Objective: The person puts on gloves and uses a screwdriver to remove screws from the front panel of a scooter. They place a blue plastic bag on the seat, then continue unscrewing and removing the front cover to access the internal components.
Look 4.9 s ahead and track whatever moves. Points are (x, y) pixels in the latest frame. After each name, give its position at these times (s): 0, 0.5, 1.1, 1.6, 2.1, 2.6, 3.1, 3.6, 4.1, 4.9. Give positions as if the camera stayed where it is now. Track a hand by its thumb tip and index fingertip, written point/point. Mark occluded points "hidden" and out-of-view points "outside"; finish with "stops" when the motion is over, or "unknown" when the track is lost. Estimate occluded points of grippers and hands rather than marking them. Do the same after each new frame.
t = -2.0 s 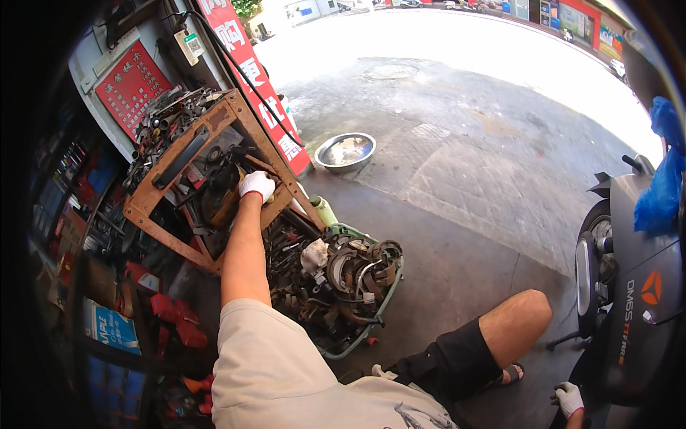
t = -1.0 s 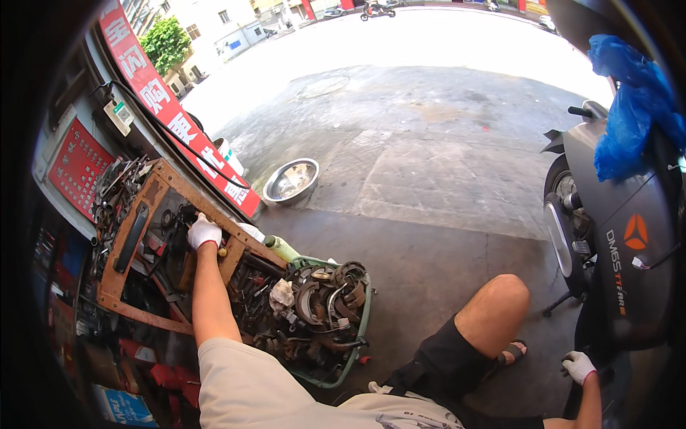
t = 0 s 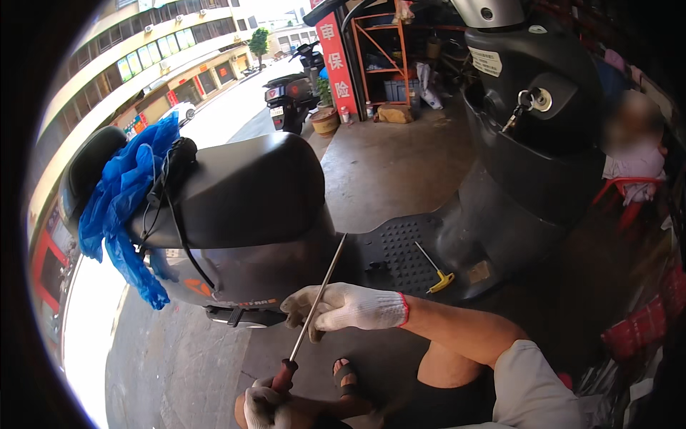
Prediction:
red-handled screwdriver: (296, 350) (454, 194) (497, 152) (527, 154) (527, 157) (528, 161) (530, 168) (527, 163) (524, 162) (523, 158)
left hand: (283, 403)/(277, 392) (358, 227)/(356, 210) (428, 173)/(416, 141) (473, 164)/(460, 133) (469, 174)/(461, 145) (468, 189)/(476, 153) (477, 192)/(479, 160) (480, 171)/(474, 158) (453, 158)/(462, 164) (450, 158)/(458, 156)
right hand: (319, 323)/(295, 314) (531, 160)/(512, 155) (566, 141)/(548, 136) (574, 152)/(554, 152) (573, 152)/(554, 152) (575, 153)/(558, 155) (576, 155)/(559, 158) (545, 162)/(530, 156) (533, 158)/(522, 152) (546, 156)/(535, 150)

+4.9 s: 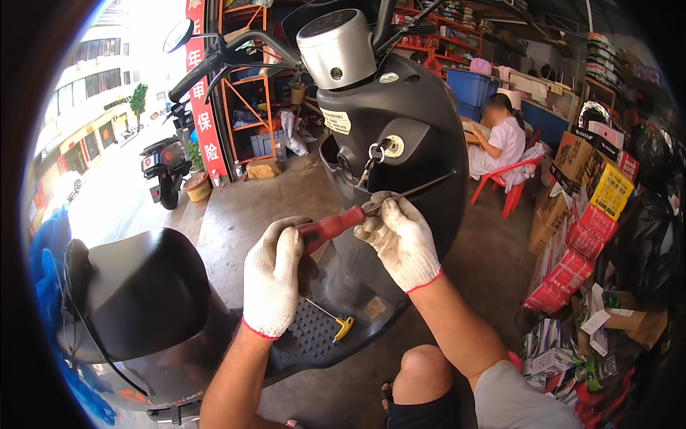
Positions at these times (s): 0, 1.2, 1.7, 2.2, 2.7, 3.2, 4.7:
red-handled screwdriver: (367, 211) (364, 215) (362, 216) (378, 212) (372, 207) (360, 220) (288, 214)
left hand: (296, 236)/(306, 227) (299, 253)/(296, 223) (296, 232)/(295, 209) (435, 179)/(435, 165) (430, 180)/(439, 169) (430, 159)/(417, 157) (268, 227)/(275, 228)
right hand: (390, 200)/(378, 199) (396, 194)/(386, 198) (392, 198)/(382, 198) (377, 195)/(377, 180) (367, 191)/(368, 176) (339, 219)/(336, 213) (295, 179)/(293, 188)

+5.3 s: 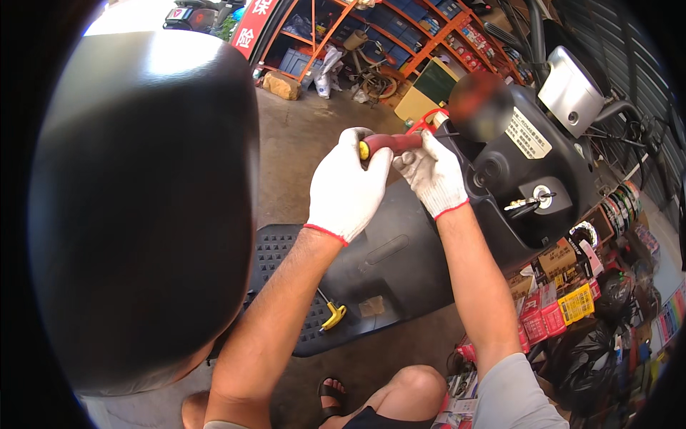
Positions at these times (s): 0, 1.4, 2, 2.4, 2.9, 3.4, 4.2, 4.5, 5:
red-handled screwdriver: (418, 139) (389, 283) (375, 235) (358, 223) (338, 224) (345, 259) (351, 265) (340, 259) (348, 248)
curved black plastic storage pocket cover: (480, 214) (480, 214) (466, 217) (405, 234) (436, 355) (512, 360) (446, 345) (431, 346) (434, 320)
left hand: (385, 151)/(369, 138) (425, 247)/(411, 255) (409, 210)/(403, 223) (391, 182)/(387, 197) (369, 167)/(368, 185) (378, 215)/(375, 229) (386, 232)/(380, 245) (375, 222)/(370, 236) (381, 203)/(379, 220)
right hand: (428, 131)/(418, 134) (397, 296)/(395, 294) (486, 230)/(498, 234) (440, 261)/(456, 257) (496, 359)/(499, 350) (554, 371)/(556, 363) (448, 352)/(452, 353) (431, 363)/(434, 360) (492, 309)/(493, 305)

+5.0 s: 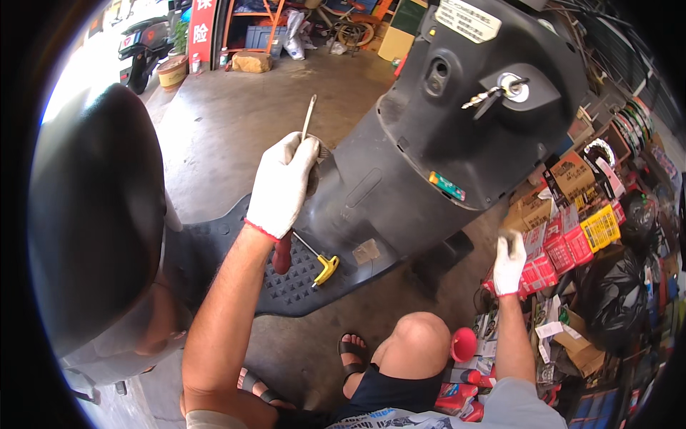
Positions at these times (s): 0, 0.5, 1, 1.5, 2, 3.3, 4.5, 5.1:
red-handled screwdriver: (292, 195) (277, 193) (275, 196) (327, 245) (371, 299) (365, 292) (386, 276) (410, 251)
green lighter: (447, 187) (450, 184) (316, 262) (296, 245) stops
left hand: (314, 139)/(321, 157) (298, 111)/(310, 131) (294, 100)/(309, 123) (360, 181)/(365, 195) (391, 281)/(380, 267) (329, 328)/(329, 320) (335, 297)/(326, 284) (366, 298)/(362, 268)
right hand: (500, 239)/(500, 233) (453, 191)/(461, 182) (318, 259)/(328, 258) (339, 270)/(327, 260) (389, 279)/(376, 283) (392, 261)/(384, 268) (443, 261)/(425, 258) (449, 218)/(438, 223)

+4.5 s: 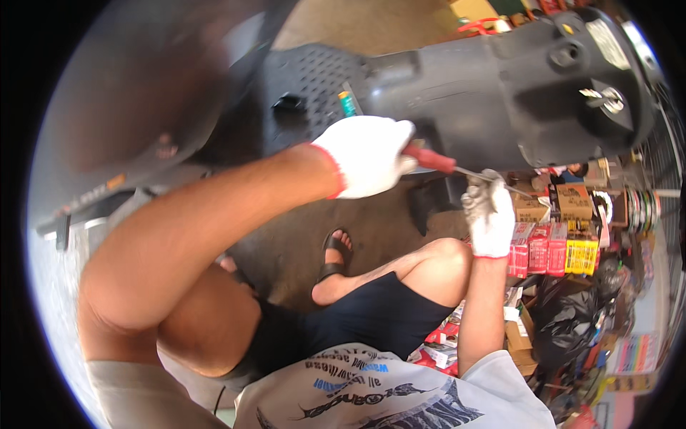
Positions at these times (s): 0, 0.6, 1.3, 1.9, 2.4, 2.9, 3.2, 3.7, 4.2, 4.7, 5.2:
red-handled screwdriver: (457, 168) (483, 158) (487, 162) (495, 157) (521, 147) (507, 138) (520, 146) (515, 149) (511, 151) (515, 154) (508, 146)
left hand: (409, 164)/(397, 149) (450, 174)/(452, 145) (456, 177)/(459, 150) (464, 173)/(480, 142) (514, 143)/(512, 121) (492, 124)/(480, 113) (522, 145)/(505, 117) (508, 141)/(501, 129) (504, 147)/(500, 125) (491, 160)/(525, 130) (465, 149)/(509, 125)
right hand: (502, 182)/(486, 173) (510, 154)/(501, 151) (515, 156)/(505, 154) (518, 156)/(510, 153) (528, 151)/(524, 146) (514, 140)/(512, 133) (521, 143)/(517, 138) (523, 147)/(516, 144) (517, 150)/(513, 146) stops

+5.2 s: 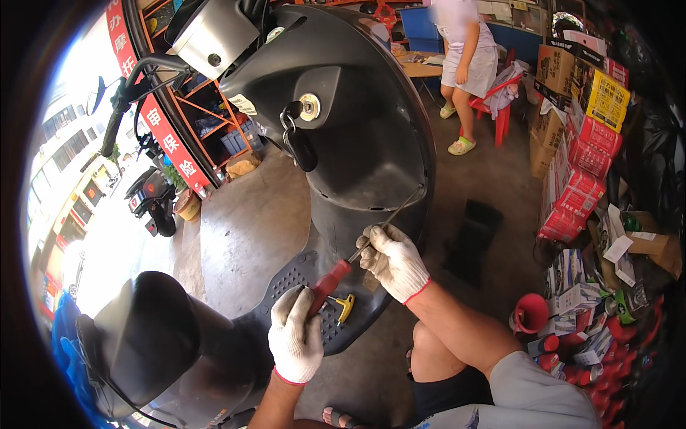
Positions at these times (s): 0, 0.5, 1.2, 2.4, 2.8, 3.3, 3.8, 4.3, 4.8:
red-handled screwdriver: (350, 260) (346, 258) (346, 259) (263, 284) (238, 294) (227, 284) (200, 214) (184, 113) (187, 112)
left hand: (311, 317)/(300, 288) (306, 312)/(290, 282) (303, 301)/(300, 282) (230, 310)/(254, 308) (216, 318)/(240, 312) (218, 315)/(236, 305) (193, 299)/(181, 265) (127, 211)/(118, 183) (126, 209)/(116, 182)
right hand: (375, 230)/(368, 231) (372, 227)/(370, 233) (375, 224)/(369, 230) (391, 229)/(390, 229) (334, 299)/(334, 297) (294, 268)/(286, 265) (221, 143)/(219, 162) (250, 48)/(235, 65) (255, 53)/(238, 69)

